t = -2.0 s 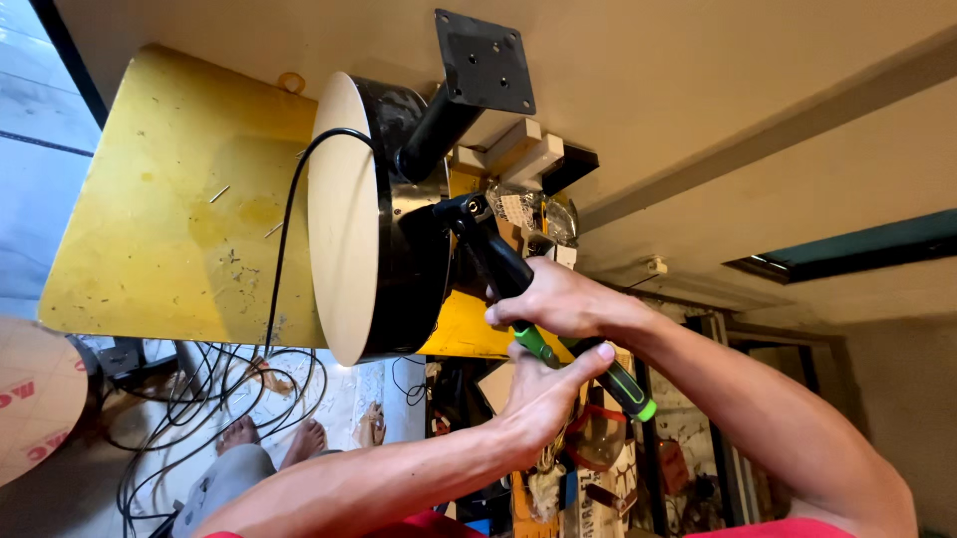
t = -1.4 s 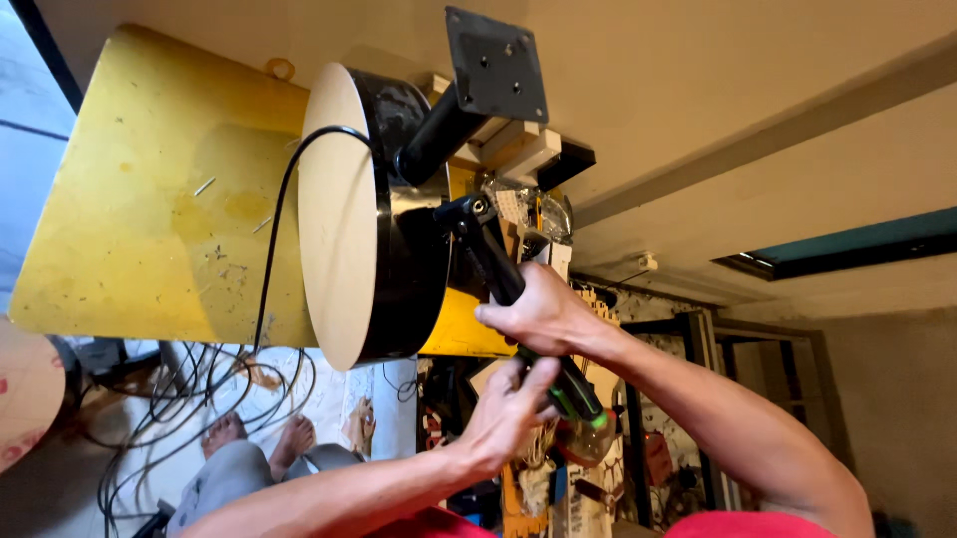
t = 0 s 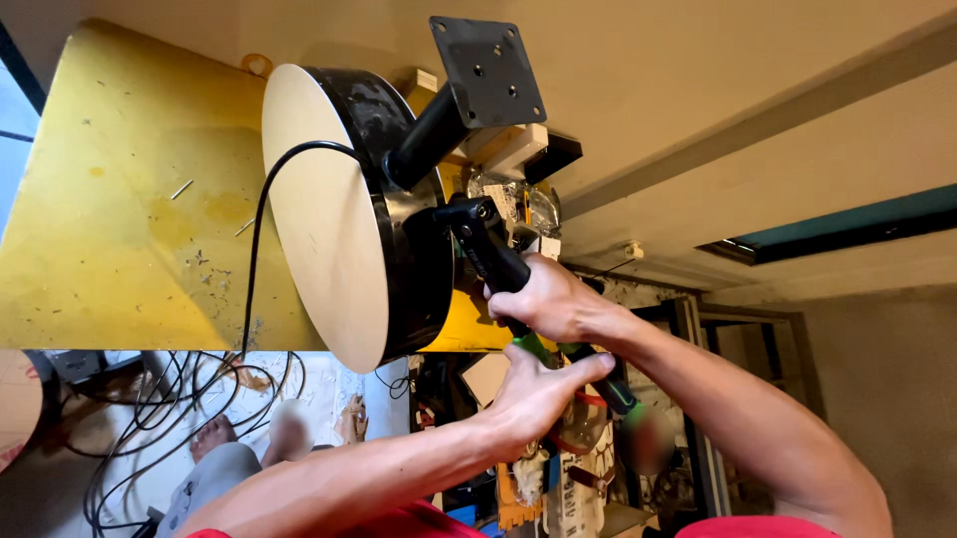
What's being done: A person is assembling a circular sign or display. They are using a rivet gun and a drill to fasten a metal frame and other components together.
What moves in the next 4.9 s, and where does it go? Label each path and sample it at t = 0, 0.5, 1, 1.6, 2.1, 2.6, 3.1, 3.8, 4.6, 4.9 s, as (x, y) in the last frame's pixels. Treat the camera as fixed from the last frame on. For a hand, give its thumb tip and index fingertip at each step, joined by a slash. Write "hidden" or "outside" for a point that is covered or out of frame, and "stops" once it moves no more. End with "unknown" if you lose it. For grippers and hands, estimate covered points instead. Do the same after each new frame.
black and green rivet gun: (520, 296) (512, 303) (535, 314) (514, 323) (510, 333) (519, 331) (573, 373) (558, 382) (473, 319) (472, 319)
left hand: (609, 357)/(549, 359) (570, 369)/(545, 363) (513, 334)/(545, 358) (617, 385)/(538, 372) (600, 390)/(530, 374) (598, 403)/(555, 363) (452, 313)/(430, 223) (432, 278)/(413, 222) (430, 286)/(355, 226) (443, 291)/(354, 225)
right hand: (492, 312)/(496, 308) (476, 296)/(494, 301) (507, 300)/(530, 308) (489, 316)/(482, 305) (489, 315)/(490, 331) (488, 304)/(504, 324) (546, 367)/(545, 374) (535, 353)/(521, 350) (438, 294)/(449, 302) (438, 292)/(449, 298)

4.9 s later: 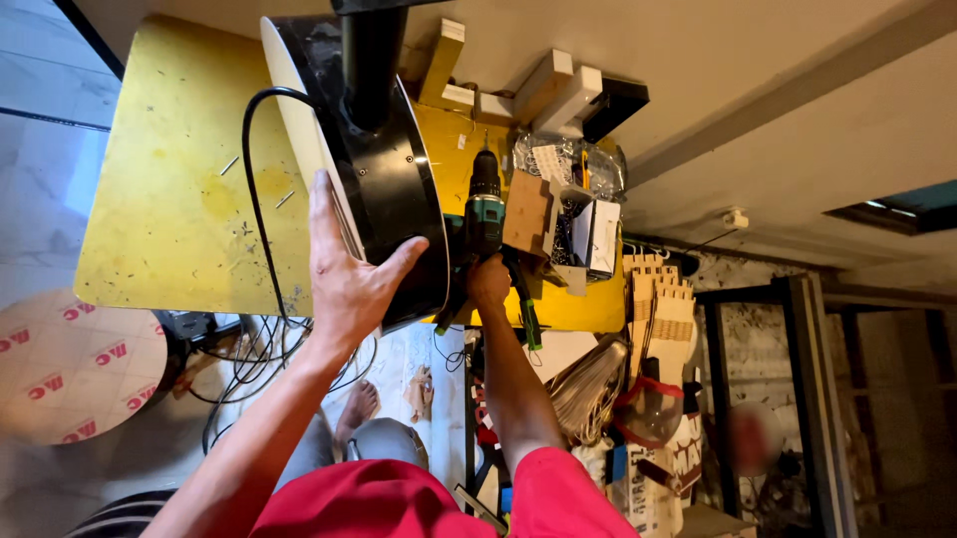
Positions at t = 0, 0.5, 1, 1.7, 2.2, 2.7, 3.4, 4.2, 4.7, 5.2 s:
round black-rimmed sign with mounting post: (365, 169) (365, 163) (357, 167) (340, 166) (325, 164) (317, 154) (310, 159) (306, 149) (300, 139) (302, 136)
teal and black cordless drill: (484, 206) (484, 206) (480, 202) (482, 205) (499, 231) (518, 267) (375, 255) (344, 221) (342, 186) (345, 183)
left hand: (422, 243)/(318, 170) (418, 236)/(315, 160) (405, 234)/(307, 141) (387, 245)/(307, 146) (377, 230)/(300, 150) (366, 204)/(299, 140) (373, 207)/(308, 142) (381, 191)/(308, 121) (377, 177)/(305, 107) (378, 177)/(309, 108)
right hand: (477, 258)/(491, 265) (486, 275)/(503, 254) (447, 244)/(463, 224) (449, 222)/(466, 209) (467, 226)/(479, 233) (531, 313)/(536, 304) (468, 302)/(477, 287) (476, 276)/(456, 242) (480, 254)/(462, 217) (488, 260)/(465, 213)

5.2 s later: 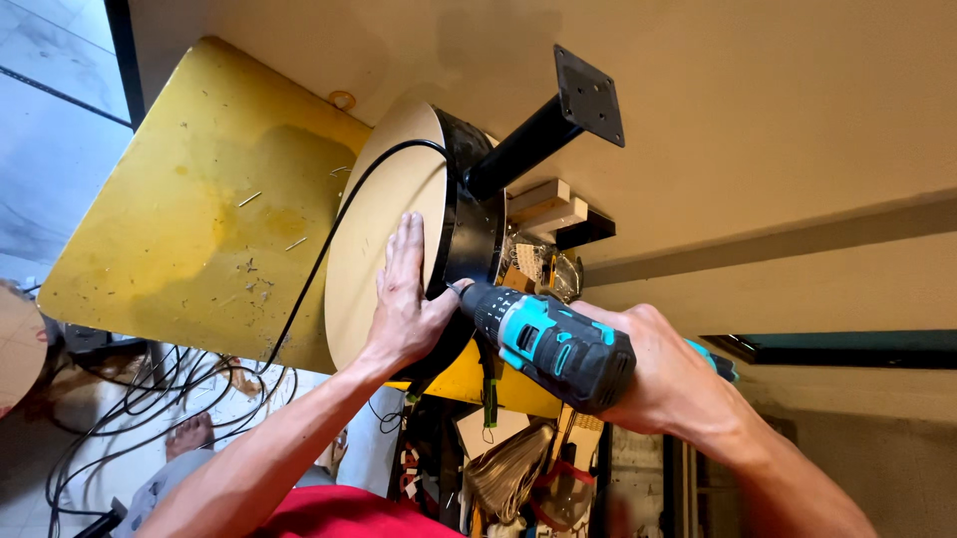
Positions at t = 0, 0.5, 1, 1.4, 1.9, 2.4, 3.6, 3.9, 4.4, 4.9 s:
teal and black cordless drill: (552, 344) (553, 344) (551, 342) (550, 344) (549, 343) (548, 341) (545, 341) (543, 341) (545, 338) (604, 341)
right hand: (591, 395)/(579, 356) (583, 378)/(568, 353) (578, 380)/(571, 360) (580, 383)/(572, 359) (583, 382)/(571, 358) (583, 385)/(574, 356) (585, 394)/(581, 354) (584, 394)/(580, 354) (571, 373)/(569, 353) (620, 392)/(615, 371)

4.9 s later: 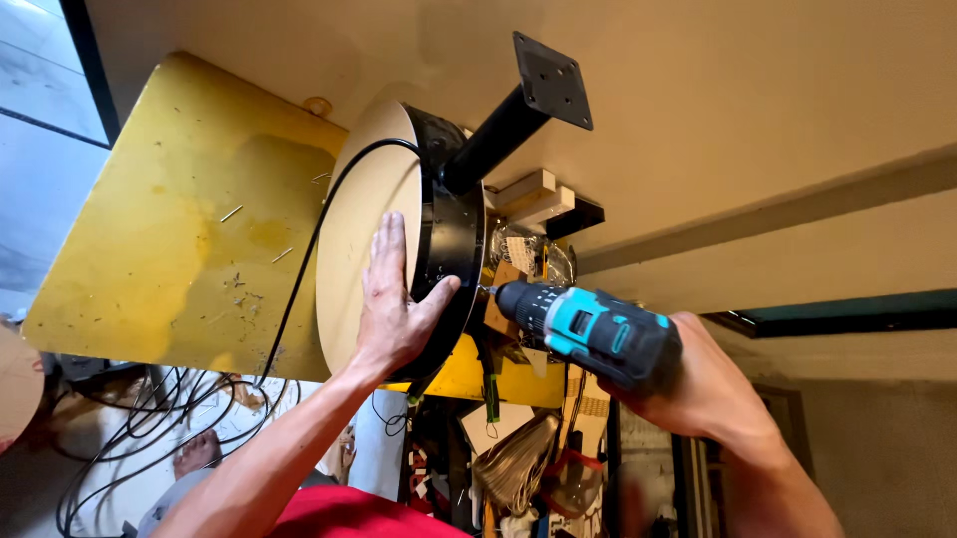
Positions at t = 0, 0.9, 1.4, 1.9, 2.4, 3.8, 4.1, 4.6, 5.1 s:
teal and black cordless drill: (592, 329) (564, 335) (564, 340) (566, 340) (564, 344) (563, 340) (561, 340) (559, 341) (551, 337)
left hand: (452, 281)/(395, 215) (458, 287)/(399, 215) (459, 294)/(398, 221) (459, 295)/(398, 221) (451, 290)/(395, 225) (450, 289)/(394, 225) (458, 298)/(398, 226) stops
right hand: (611, 379)/(605, 358) (592, 377)/(595, 354) (605, 387)/(593, 352) (603, 386)/(596, 351) (583, 375)/(559, 343) (597, 373)/(567, 339) (605, 385)/(589, 351) (600, 392)/(586, 354) (583, 392)/(575, 358)

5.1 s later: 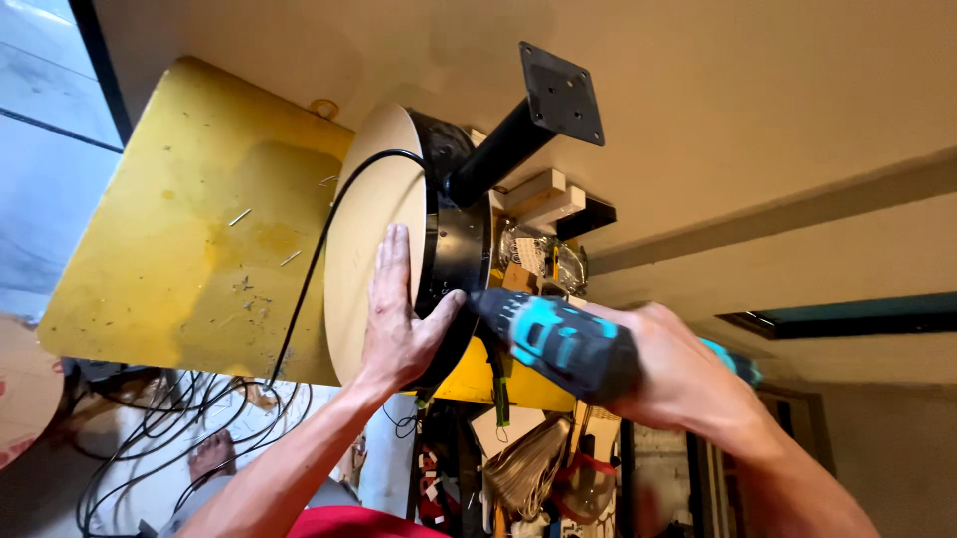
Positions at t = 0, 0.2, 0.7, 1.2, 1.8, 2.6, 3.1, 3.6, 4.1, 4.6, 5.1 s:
round black-rimmed sign with mounting post: (410, 245) (407, 243) (411, 248) (418, 248) (431, 252) (443, 257) stops
teal and black cordless drill: (561, 341) (622, 362) (585, 320) (502, 292) (496, 294) (554, 327) stops
left hand: (465, 301)/(402, 227) (456, 288)/(397, 222) (463, 295)/(400, 223) (475, 325)/(399, 233) (492, 343)/(420, 243) (424, 339)/(383, 246) (449, 321)/(384, 241) (466, 312)/(393, 239) (439, 310)/(392, 240) (472, 311)/(396, 239) (470, 307)/(395, 239)
right hand: (594, 398)/(585, 363) (666, 409)/(628, 378) (547, 313)/(557, 309) (463, 294)/(484, 289) (459, 298)/(468, 295) (435, 361)/(469, 265) (537, 387)/(509, 394) (535, 333)/(530, 318) (533, 324)/(532, 321) (548, 313)/(547, 312) (575, 313)/(578, 310)

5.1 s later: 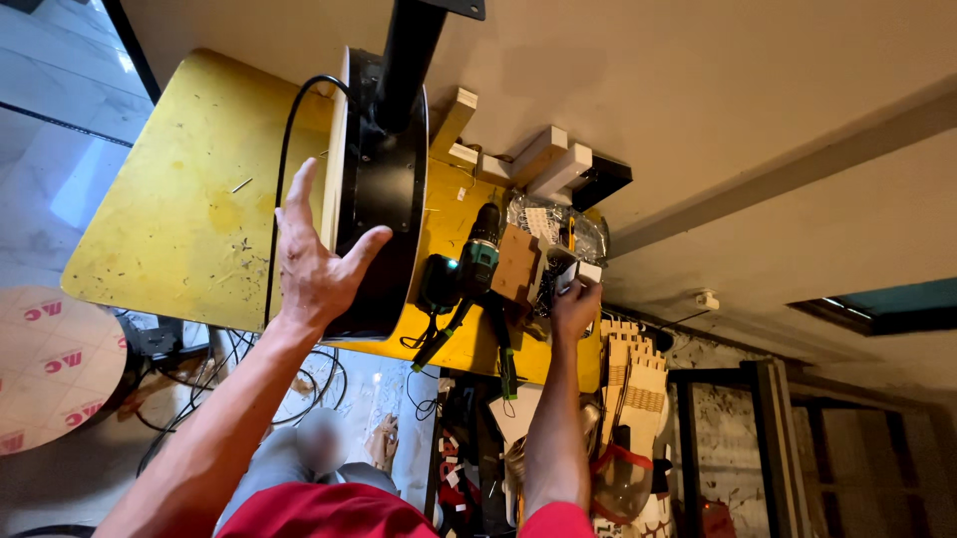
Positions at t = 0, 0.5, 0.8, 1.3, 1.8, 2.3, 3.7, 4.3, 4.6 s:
round black-rimmed sign with mounting post: (375, 194) (375, 198) (372, 200) (368, 196) (370, 196) (378, 195) (361, 196) (360, 200) (348, 200)
black and green rivet gun: (476, 309) (476, 309) (476, 309) (476, 309) (476, 309) (472, 315) (489, 405) (442, 354) (424, 344)
small metal rivet: hidden (487, 250) (390, 226) (350, 209) hidden hidden hidden hidden hidden
left hand: (392, 230)/(309, 159) (390, 222)/(326, 171) (385, 213)/(334, 164) (374, 219)/(332, 164) (382, 215)/(332, 165) (384, 215)/(334, 162) (379, 220)/(324, 174) stops
right hand: (576, 282)/(580, 278) (503, 256)/(499, 237) (395, 232)/(392, 217) (373, 214)/(351, 212) (427, 212)/(403, 175) (488, 315)/(484, 315) (474, 405)/(496, 367) (397, 340)/(412, 325) (389, 316)/(398, 317)

